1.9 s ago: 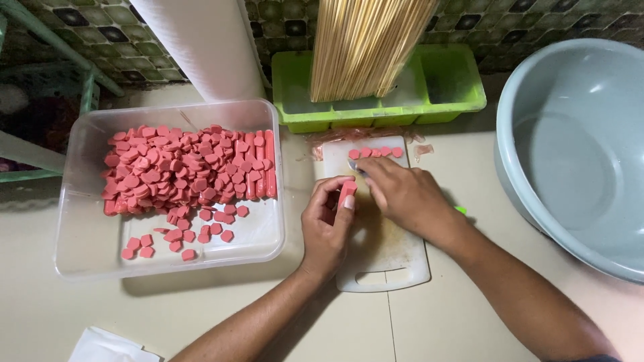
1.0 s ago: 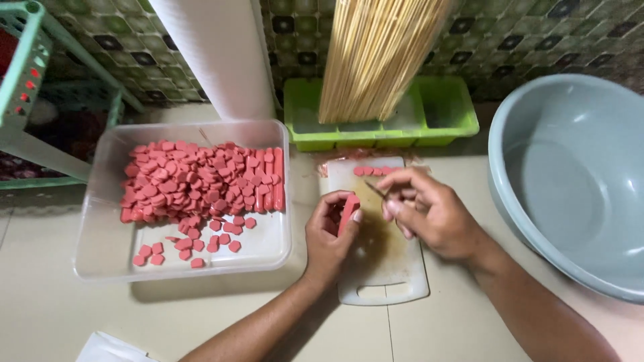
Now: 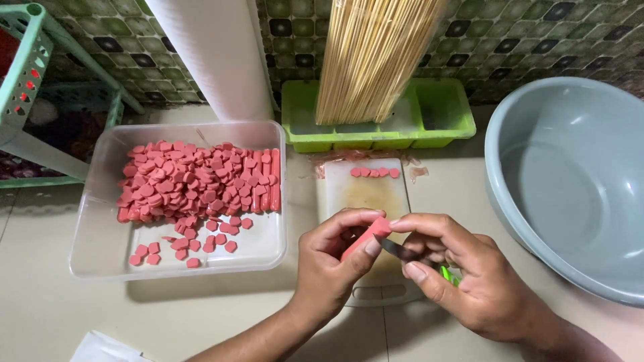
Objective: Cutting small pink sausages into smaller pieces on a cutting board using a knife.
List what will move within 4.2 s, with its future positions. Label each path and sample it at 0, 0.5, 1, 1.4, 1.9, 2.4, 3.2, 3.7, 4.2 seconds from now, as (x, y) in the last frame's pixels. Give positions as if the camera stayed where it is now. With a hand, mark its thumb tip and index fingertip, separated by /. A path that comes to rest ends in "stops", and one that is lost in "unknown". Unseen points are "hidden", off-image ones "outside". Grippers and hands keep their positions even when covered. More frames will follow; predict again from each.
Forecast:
small knife with green handle: (404, 252) (390, 229) (381, 218) (383, 218) (381, 217) (383, 216) (384, 208) (406, 184) (421, 187)
pink sausage stick: (366, 237) (358, 217) (353, 205) (354, 207) (353, 208) (355, 209) (358, 205) (349, 198) (383, 198)
pink sausage slice: hidden hidden hidden hidden hidden hidden (370, 197) (387, 176) (402, 181)
left hand: (379, 241)/(381, 219) (365, 218)/(368, 201) (357, 207)/(357, 191) (359, 207)/(362, 193) (361, 207)/(366, 198) (362, 209)/(367, 199) (362, 206)/(369, 198) (351, 199)/(350, 185) (385, 204)/(387, 186)
right hand: (411, 272)/(393, 230) (393, 243)/(378, 207) (388, 233)/(373, 198) (387, 231)/(372, 197) (386, 231)/(371, 198) (387, 229)/(372, 197) (386, 219)/(372, 195) (406, 192)/(390, 171) (422, 193)/(406, 177)

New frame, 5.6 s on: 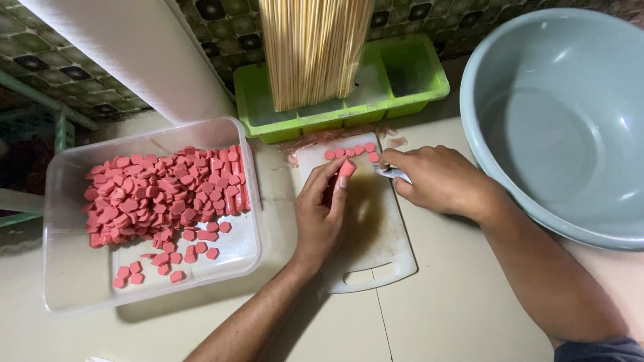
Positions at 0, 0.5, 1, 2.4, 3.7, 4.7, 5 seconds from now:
small knife with green handle: (395, 174) (367, 167) (359, 193) (367, 189) (364, 185) (366, 181) (366, 177)
pink sausage stick: (344, 174) (337, 172) (332, 181) (340, 179) stops
left hand: (342, 177)/(344, 156) (338, 176)/(337, 152) (335, 186)/(338, 171) (338, 183)/(345, 166) (340, 181)/(343, 167) (342, 184)/(351, 176) (341, 179)/(346, 168)
right hand: (403, 180)/(388, 168) (376, 186)/(353, 158) (371, 212)/(352, 175) (367, 201)/(357, 186) (365, 194)/(356, 183) (369, 193)/(364, 181) (367, 189)/(357, 168)

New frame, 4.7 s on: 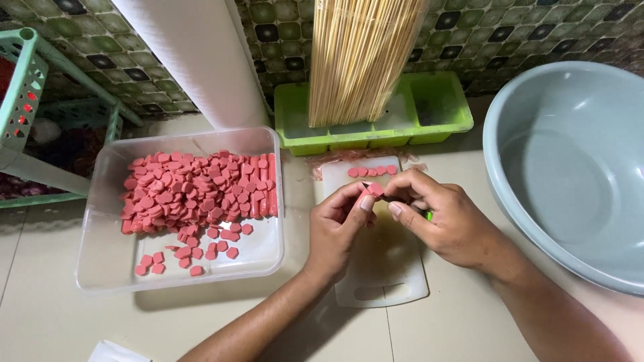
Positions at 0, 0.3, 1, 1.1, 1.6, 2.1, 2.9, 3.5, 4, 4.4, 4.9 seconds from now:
small knife with green handle: (390, 199) (392, 195) (405, 188) (405, 187) (403, 187) (408, 184) (388, 203) (394, 204) stops
pink sausage slice: (375, 189) (377, 186) (388, 181) stops
left hand: (369, 198)/(377, 192) (368, 194)/(373, 185) (368, 197)/(366, 179) (368, 196)/(367, 179) (369, 197)/(367, 181) (367, 195)/(366, 178) (368, 196)/(373, 179) (374, 196)/(383, 179) stops
right hand: (392, 210)/(388, 198) (392, 206)/(384, 186) (409, 193)/(394, 175) (408, 193)/(393, 177) (412, 192)/(392, 181) (419, 195)/(399, 175) (393, 211)/(375, 188) (404, 212)/(387, 188) (404, 213)/(388, 187) (402, 208)/(388, 182) (403, 206)/(389, 182)

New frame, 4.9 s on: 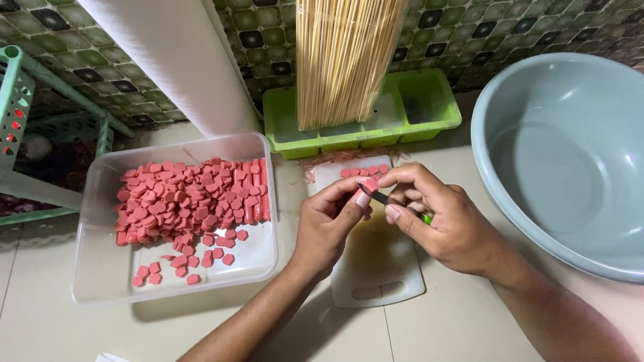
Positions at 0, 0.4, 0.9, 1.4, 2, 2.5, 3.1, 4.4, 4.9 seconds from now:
small knife with green handle: (383, 199) (384, 197) (386, 195) (391, 181) (380, 182) (387, 182) (387, 196) (385, 194) (388, 187)
pink sausage stick: (363, 190) (363, 191) (362, 192) (346, 187) (345, 188) (344, 188) (345, 189) (346, 190) (353, 187)
pink sausage slice: hidden hidden (372, 185) (371, 171) (369, 180) stops
left hand: (367, 193)/(371, 177) (367, 195)/(373, 180) (368, 196)/(372, 184) (358, 188)/(351, 169) (358, 188)/(351, 174) (356, 189)/(350, 176) (356, 191)/(350, 177) (351, 197)/(352, 181) (362, 191)/(361, 173)
right hand: (393, 204)/(378, 181) (393, 202)/(379, 177) (390, 199)/(376, 175) (386, 187)/(378, 165) (381, 190)/(373, 174) (388, 191)/(386, 176) (395, 204)/(385, 193) (395, 200)/(383, 188) (387, 198)/(379, 179)

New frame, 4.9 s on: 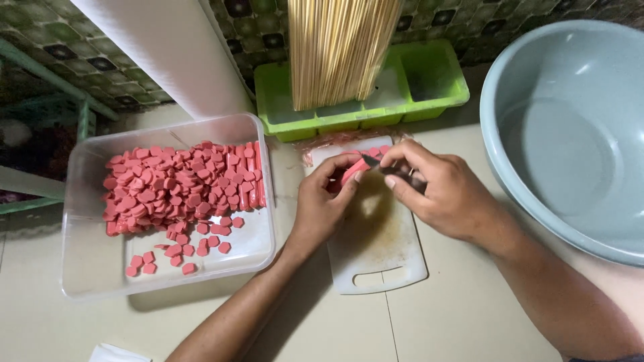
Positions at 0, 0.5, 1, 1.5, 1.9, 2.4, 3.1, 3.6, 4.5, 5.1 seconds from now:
small knife with green handle: (390, 170) (383, 181) (382, 182) (383, 182) (384, 180) (384, 179) (387, 177) (387, 162) (373, 168) (374, 163)
pink sausage stick: (353, 171) (362, 168) (361, 171) (361, 170) (362, 170) (361, 171) (361, 175) (336, 166) hidden hidden
pink sausage slice: hidden hidden hidden hidden hidden hidden (373, 169) (367, 152) (353, 165) (355, 165)
left hand: (363, 175)/(362, 155) (357, 173)/(366, 157) (364, 176)/(366, 156) (363, 177)/(366, 159) (365, 175)/(369, 158) (365, 177)/(370, 161) (367, 179)/(371, 162) (345, 165)/(339, 148) (346, 185)/(349, 176) (346, 182)/(346, 170)
right hand: (390, 182)/(382, 162) (389, 190)/(374, 169) (391, 191)/(377, 170) (390, 189)/(378, 168) (390, 186)/(379, 166) (390, 185)/(381, 164) (388, 180)/(378, 160) (379, 168)/(372, 145) (374, 178)/(356, 163) (382, 175)/(365, 154)

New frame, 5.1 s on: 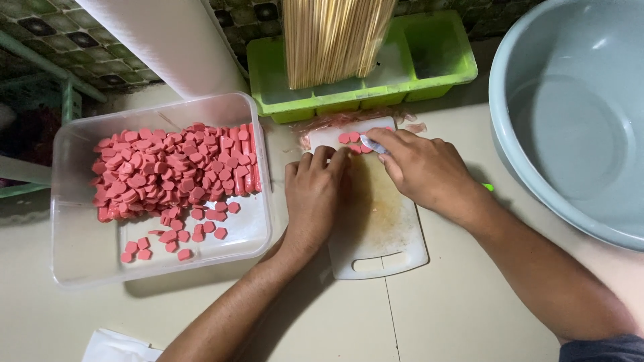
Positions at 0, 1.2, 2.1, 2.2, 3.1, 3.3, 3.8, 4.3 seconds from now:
small knife with green handle: (375, 146) (381, 167) (382, 165) (381, 165) (383, 165) (383, 165) (386, 164) (390, 163)
pink sausage stick: hidden (358, 148) (357, 153) (356, 154) (357, 155) (357, 155) (357, 159) (358, 162)
left hand: (346, 166)/(346, 153) (362, 155)/(358, 132) (365, 156)/(361, 133) (365, 156)/(362, 132) (367, 158)/(365, 139) (366, 159)/(366, 140) (369, 161)/(370, 142) (371, 163)/(376, 145)
right hand: (384, 159)/(366, 136) (394, 177)/(371, 146) (391, 175)/(372, 147) (391, 177)/(373, 147) (389, 171)/(372, 139) stops

